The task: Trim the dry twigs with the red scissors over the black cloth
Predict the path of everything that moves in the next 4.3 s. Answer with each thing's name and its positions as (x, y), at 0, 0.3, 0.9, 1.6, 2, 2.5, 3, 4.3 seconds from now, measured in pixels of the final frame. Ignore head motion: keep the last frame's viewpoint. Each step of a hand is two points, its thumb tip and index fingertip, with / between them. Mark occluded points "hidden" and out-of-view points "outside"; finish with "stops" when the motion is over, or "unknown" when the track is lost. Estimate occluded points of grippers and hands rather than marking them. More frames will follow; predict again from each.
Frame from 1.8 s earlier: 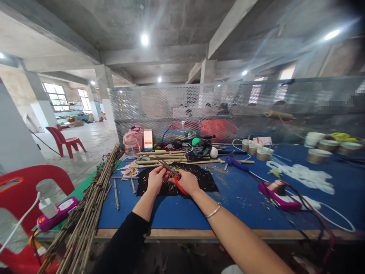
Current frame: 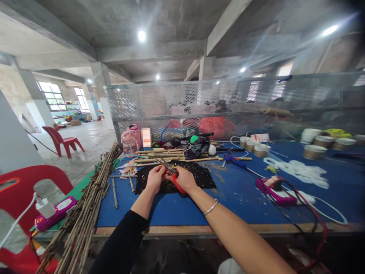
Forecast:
red and yellow handled scissors: (173, 174) (173, 174) (173, 175) (173, 175) (172, 174) (173, 175) (173, 176) (185, 166)
right hand: (168, 177)/(175, 174) (168, 177)/(176, 176) (168, 178)/(175, 175) (168, 177)/(175, 175) (168, 177)/(176, 177) (168, 178)/(175, 173) (168, 178)/(177, 176) (180, 166)/(185, 172)

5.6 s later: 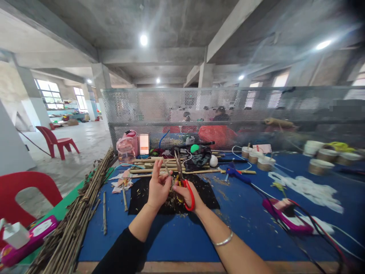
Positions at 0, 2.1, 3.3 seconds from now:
short dry twig: (170, 179) (113, 206) (113, 206)
bunch of long dry stalks: hidden (76, 230) (71, 224)
left hand: (171, 177)/(157, 160) (89, 187)/(85, 192) (90, 177)/(85, 182)

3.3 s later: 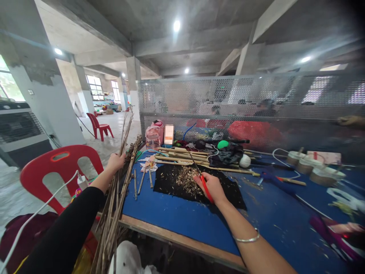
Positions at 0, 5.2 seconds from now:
red and yellow handled scissors: (201, 177) (216, 204)
right hand: (194, 177)/(200, 183) (207, 205)/(225, 217)

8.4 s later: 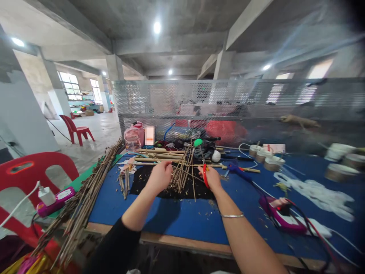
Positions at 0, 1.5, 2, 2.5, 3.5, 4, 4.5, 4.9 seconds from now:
red and yellow handled scissors: hidden (199, 166) (201, 166) (203, 166) (193, 174) (187, 179) (181, 185) (177, 189)
bunch of thin dry twigs: (184, 169) (185, 166) (185, 168) (177, 169) (156, 171) (162, 194) (157, 200) (156, 204)
left hand: (168, 167)/(169, 165) (190, 155)/(188, 159) (192, 158)/(181, 157) unknown

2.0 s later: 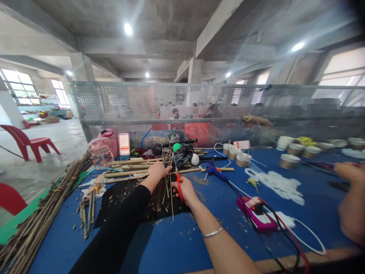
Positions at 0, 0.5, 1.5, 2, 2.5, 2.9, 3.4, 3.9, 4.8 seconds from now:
red and yellow handled scissors: (178, 178) (180, 178) (168, 192) (159, 205) (153, 213) (148, 218) (147, 218) (154, 222) hidden
bunch of thin dry twigs: (164, 178) (155, 182) (126, 193) (134, 222) (129, 231) (128, 236) (129, 238) (127, 240) (121, 238)
right hand: (171, 184)/(175, 182) (171, 181)/(176, 182) (164, 188)/(172, 198) (155, 201)/(169, 214) unknown

